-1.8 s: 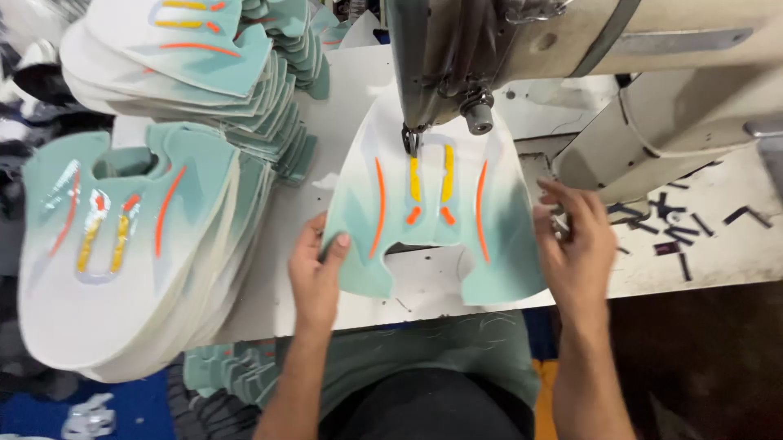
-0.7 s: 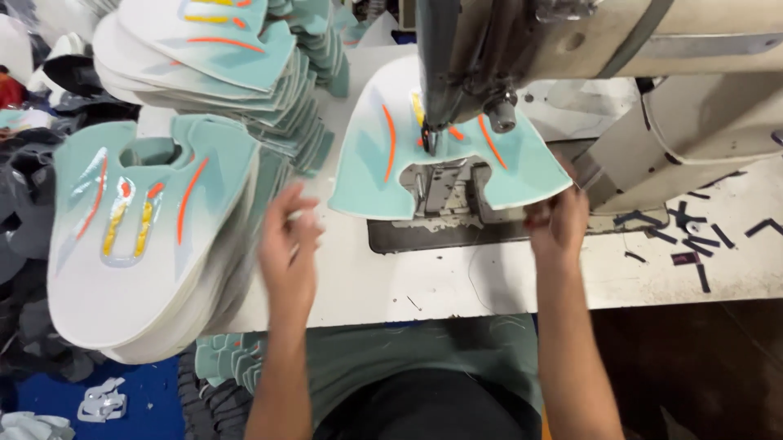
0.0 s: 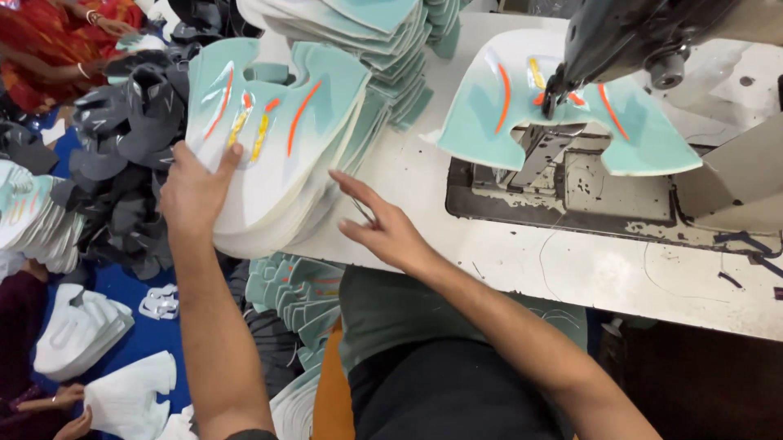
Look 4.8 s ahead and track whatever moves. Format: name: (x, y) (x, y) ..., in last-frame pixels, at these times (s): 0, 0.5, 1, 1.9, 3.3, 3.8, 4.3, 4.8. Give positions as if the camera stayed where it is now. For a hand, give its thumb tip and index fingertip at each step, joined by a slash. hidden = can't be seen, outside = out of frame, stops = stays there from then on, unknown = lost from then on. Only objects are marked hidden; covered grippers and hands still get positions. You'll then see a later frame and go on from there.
mint and white shoe upper: (548, 92) (548, 92) (548, 92) (548, 92) (548, 92) (548, 92) (538, 23) outside
mint and white shoe upper: (253, 132) (262, 134) (339, 323) (512, 265) (567, 143) (582, 145) stops
bunch of mint and white shoe uppers: (258, 142) (265, 146) (334, 315) (514, 269) (528, 291) stops
metal thread snips: (365, 211) (351, 208) (437, 245) (591, 311) (694, 162) hidden hidden hidden
left hand: (240, 149)/(189, 155) (216, 150)/(194, 146) (275, 323)/(251, 265) (465, 281)/(433, 235) (506, 143)/(507, 127) (484, 26)/outside (508, 28)/outside outside
right hand: (341, 227)/(336, 172) (341, 217)/(328, 177) (399, 278)/(408, 256) (573, 293)/(604, 268) (641, 151)/(648, 129) (729, 41)/(736, 38) (610, 97)/(594, 84) (625, 108)/(638, 88)

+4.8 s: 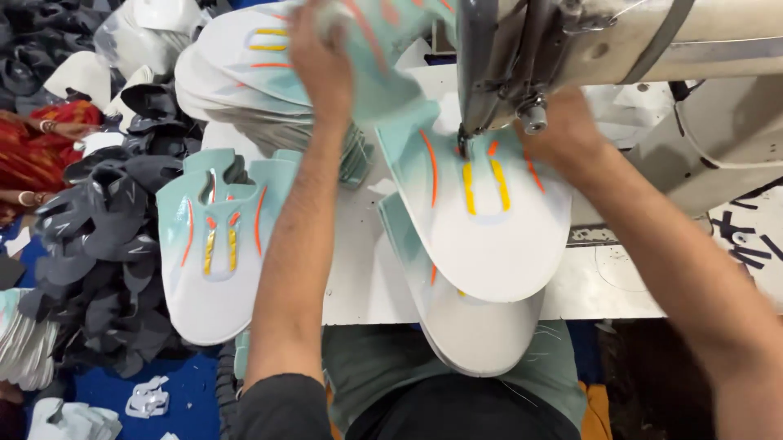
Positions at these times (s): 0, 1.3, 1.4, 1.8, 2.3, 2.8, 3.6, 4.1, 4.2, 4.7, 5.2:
mint and white shoe upper: (389, 31) (255, 34) stops
mint and white shoe upper: (485, 186) (460, 140) (461, 132) (463, 121) (481, 124) (480, 126) (470, 155) (459, 143) (456, 135) (455, 118) (455, 118)
mint and white shoe upper: (447, 279) (447, 279) (447, 279) (447, 279) (447, 279) (447, 279) (447, 279) (447, 279) (447, 279) (466, 271) (467, 266)
metal thread snips: hidden (557, 118) (556, 110) (556, 111) (520, 233) (538, 215) (584, 178) (574, 143) (567, 179) (538, 321) (560, 302)
left hand: (340, 24)/outside (433, 183)/(416, 159) (432, 176)/(416, 154) (426, 154)/(412, 135) (441, 194)/(441, 179) (420, 177)/(422, 161) (383, 194)/(373, 172) (376, 173)/(363, 154) (361, 173)/(353, 153) (438, 314)/(389, 276) (424, 300)/(377, 262)
right hand: (517, 127)/(523, 109) (515, 131)/(517, 113) (520, 125)/(522, 106) (522, 123)/(525, 102) (499, 222)/(511, 187) (515, 211)/(522, 174) (528, 184)/(542, 147) (529, 151)/(534, 132) (543, 143)/(544, 123) (520, 308)/(541, 281) (522, 303)/(521, 295)

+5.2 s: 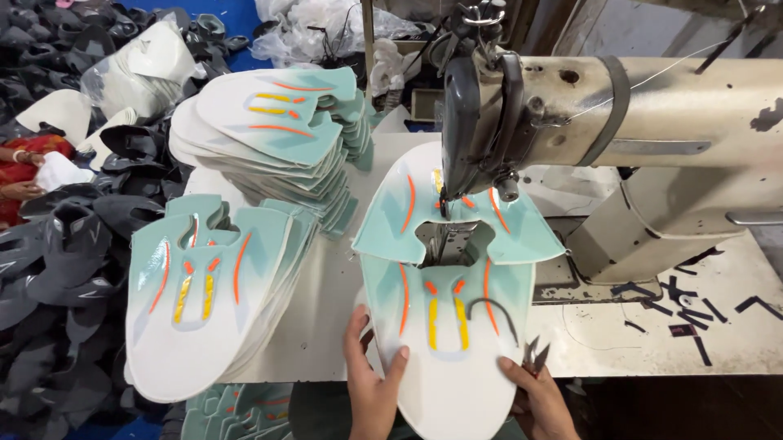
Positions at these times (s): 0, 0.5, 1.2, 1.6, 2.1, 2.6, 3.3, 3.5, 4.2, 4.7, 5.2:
mint and white shoe upper: (450, 196) (450, 196) (450, 196) (450, 196) (450, 196) (413, 147) (292, 101) stops
mint and white shoe upper: (448, 320) (446, 305) (450, 258) (447, 232) (455, 233) (455, 233) (455, 233) (458, 234) (446, 217) (449, 189) (464, 197)
metal thread snips: (533, 359) (530, 312) (538, 255) (536, 229) hidden hidden hidden hidden (529, 219) (526, 192) (491, 306)
left hand: (407, 350)/(365, 310) (409, 321)/(399, 285) (409, 253)/(404, 235) (406, 229)/(399, 214) (391, 147)/(367, 143) (398, 142)/(396, 124) (378, 249)/(367, 228) (406, 282)/(406, 259) (412, 247)/(405, 232) (410, 208)/(405, 197) (420, 245)/(416, 232)
right hand: (499, 359)/(497, 352) (496, 308)/(497, 299) (501, 254)/(501, 243) (501, 232)/(500, 226) (505, 155)/(513, 154) (477, 184)/(476, 167) (524, 235)/(547, 199) (530, 232)/(534, 220) (494, 217)/(492, 203) (496, 195)/(496, 184) (471, 293)/(470, 268)

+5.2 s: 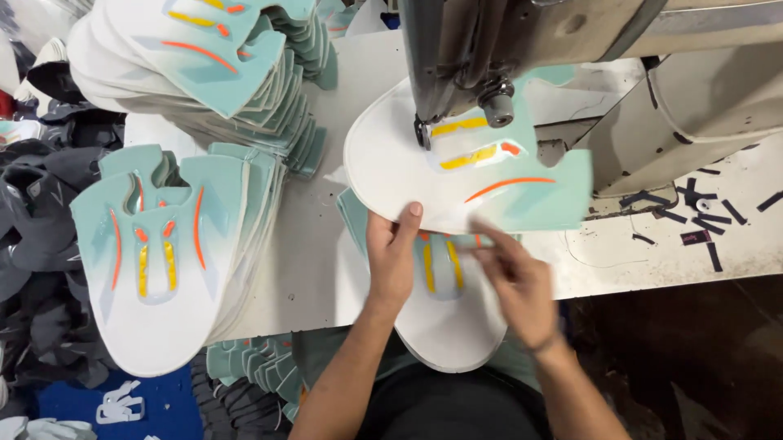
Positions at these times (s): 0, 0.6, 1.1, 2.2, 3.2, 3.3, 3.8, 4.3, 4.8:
mint and white shoe upper: (465, 141) (470, 147) (438, 185) (430, 116) (430, 116) (430, 116) (430, 116) (411, 96) (359, 22)
mint and white shoe upper: (442, 264) (442, 264) (442, 264) (456, 287) (455, 214) (450, 206) (461, 182) stops
metal thread snips: (507, 269) (492, 255) (554, 213) (537, 309) (567, 214) (563, 205) (633, 132) hidden hidden
left hand: (414, 206)/(409, 184) (446, 237)/(434, 211) (355, 227)/(347, 205) (425, 314)/(376, 281) (400, 218)/(391, 188) (398, 212)/(387, 184) (321, 204)/(294, 178) (368, 99)/(349, 70) (323, 42)/(310, 10)
right hand: (482, 255)/(478, 224) (496, 250)/(494, 199) (524, 208)/(550, 162) (519, 304)/(531, 272) (519, 218)/(516, 190) (516, 209)/(512, 186) (662, 108)/(594, 121) (484, 115)/(498, 102) (464, 111)/(450, 75)

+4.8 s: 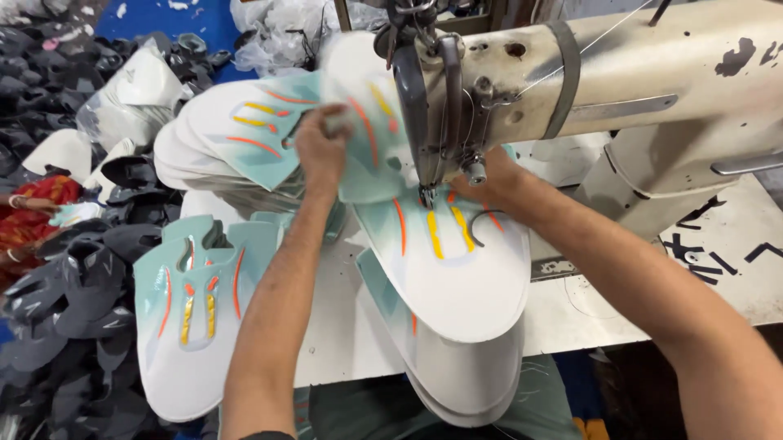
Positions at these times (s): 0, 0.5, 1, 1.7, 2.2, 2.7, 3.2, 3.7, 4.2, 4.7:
mint and white shoe upper: (373, 116) (254, 115) stops
mint and white shoe upper: (449, 232) (449, 232) (444, 222) (434, 217) (426, 192) (439, 186) (446, 181) (440, 201) (430, 211) (417, 176)
metal thread snips: hidden hidden (525, 227) (516, 214) (506, 185) (499, 236) (530, 242) (457, 305) (529, 242) (520, 185)
left hand: (346, 130)/(339, 109) (295, 205)/(267, 187) (422, 261)/(406, 235) (410, 258)/(393, 234) (400, 220)/(386, 201) (390, 219)/(387, 207) (416, 231)/(424, 230) (429, 282)/(416, 260) (365, 260)/(354, 242) (358, 208)/(350, 195)
right hand: (446, 175)/(435, 150) (532, 274)/(527, 270) (497, 219)/(503, 193) (482, 218)/(485, 195) (475, 188)/(480, 179) (480, 226)/(487, 204) (510, 219)/(510, 198) (462, 306)/(452, 259) (494, 242)/(507, 201) (486, 189)/(490, 175)

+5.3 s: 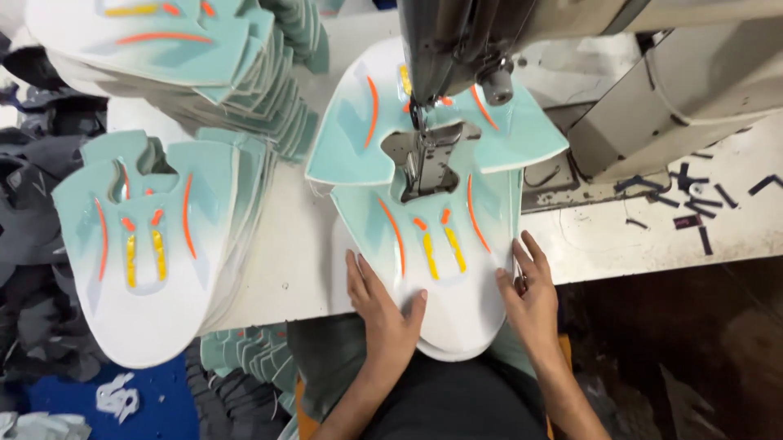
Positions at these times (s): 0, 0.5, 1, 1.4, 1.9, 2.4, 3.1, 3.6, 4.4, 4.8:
mint and white shoe upper: (423, 95) (423, 95) (423, 95) (423, 95) (423, 95) (401, 64) (158, 5) stops
mint and white shoe upper: (442, 252) (446, 239) (452, 199) (443, 177) (448, 165) (448, 165) (448, 165) (441, 159) (449, 117) (464, 131)
metal thread snips: (521, 282) (543, 244) (564, 197) (558, 170) hidden hidden (572, 144) (545, 129) (551, 129) (514, 248)
left hand: (423, 295)/(360, 256) (393, 277)/(373, 220) (400, 212)/(390, 183) (393, 186)/(383, 161) (342, 103)/(309, 68) (371, 75)/(355, 45) (311, 184)/(287, 156) (402, 210)/(387, 181) (393, 153)/(387, 134) (422, 199)/(412, 173)
right hand: (501, 274)/(517, 244) (506, 236)/(517, 209) (520, 199)/(528, 168) (513, 170)/(517, 144) (562, 57)/(566, 45) (472, 99)/(468, 69) (564, 147)/(571, 122) (499, 136)/(501, 121) (517, 120)/(519, 105) (499, 236)/(496, 218)

